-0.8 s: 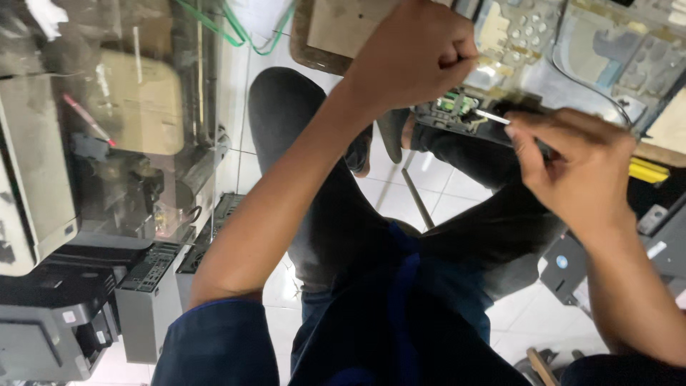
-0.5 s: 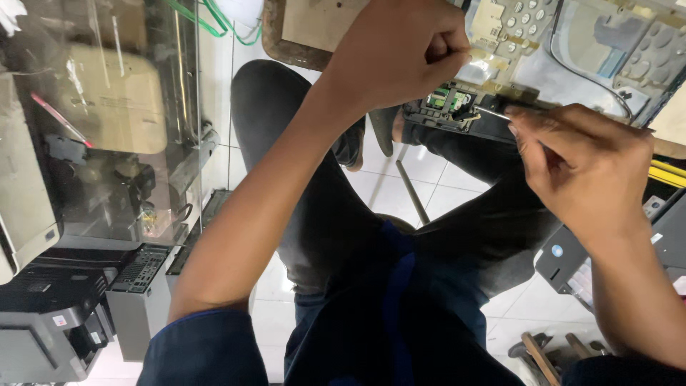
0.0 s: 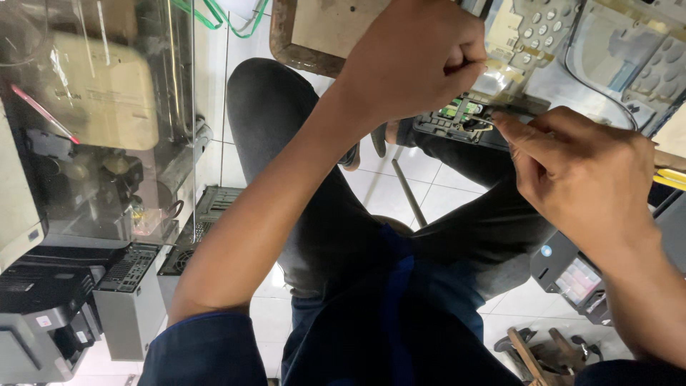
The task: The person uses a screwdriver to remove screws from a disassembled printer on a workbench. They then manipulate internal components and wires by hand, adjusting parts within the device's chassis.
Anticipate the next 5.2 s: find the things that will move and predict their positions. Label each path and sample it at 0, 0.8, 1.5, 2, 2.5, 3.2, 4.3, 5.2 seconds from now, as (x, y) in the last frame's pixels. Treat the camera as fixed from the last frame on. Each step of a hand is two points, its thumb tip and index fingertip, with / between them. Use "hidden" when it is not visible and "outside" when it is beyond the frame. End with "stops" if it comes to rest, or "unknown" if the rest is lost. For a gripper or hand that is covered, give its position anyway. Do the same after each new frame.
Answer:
black laptop casing with exposed inner frame: (579, 60) (579, 60) (579, 60) (579, 60) (579, 60) (651, 55) (607, 98) outside
small yellow-handled screwdriver: (592, 152) (603, 211) (598, 174) (496, 156) (533, 175) hidden (563, 292) (608, 272)
left hand: (477, 64)/(467, 71) (489, 80)/(468, 93) (489, 75)/(475, 87) (494, 64)/(489, 73) (495, 72)/(499, 73) (537, 190)/(503, 39) (553, 132)/(524, 105) (534, 253)/(599, 192)
right hand: (526, 124)/(498, 117) (517, 149)/(500, 128) (533, 140)/(530, 124) (468, 140)/(476, 123) (473, 146)/(484, 132) (574, 188)/(614, 164) (541, 255)/(571, 258) outside

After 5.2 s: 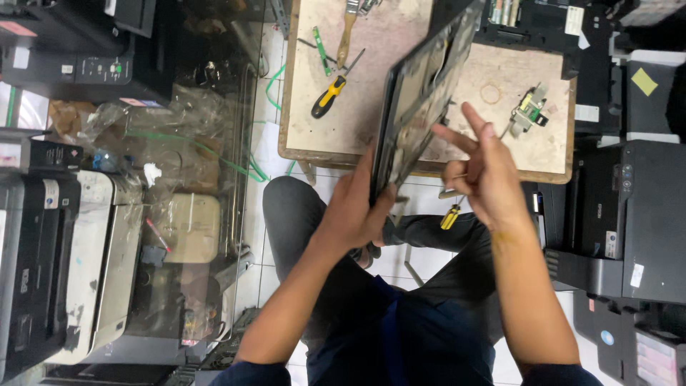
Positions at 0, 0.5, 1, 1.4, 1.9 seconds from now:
black laptop casing with exposed inner frame: (422, 99) (493, 133) (468, 138) (466, 138) (460, 138)
small yellow-handled screwdriver: (459, 206) (443, 229) (435, 232) (429, 235) (412, 228)
left hand: (390, 188)/(374, 139) (439, 221)/(469, 192) (440, 242)/(455, 210) (431, 229)/(453, 214) (447, 241)/(452, 193)
right hand: (493, 126)/(467, 109) (530, 153)/(481, 139) (531, 175)/(482, 151) (513, 185)/(478, 159) (502, 192)/(464, 166)

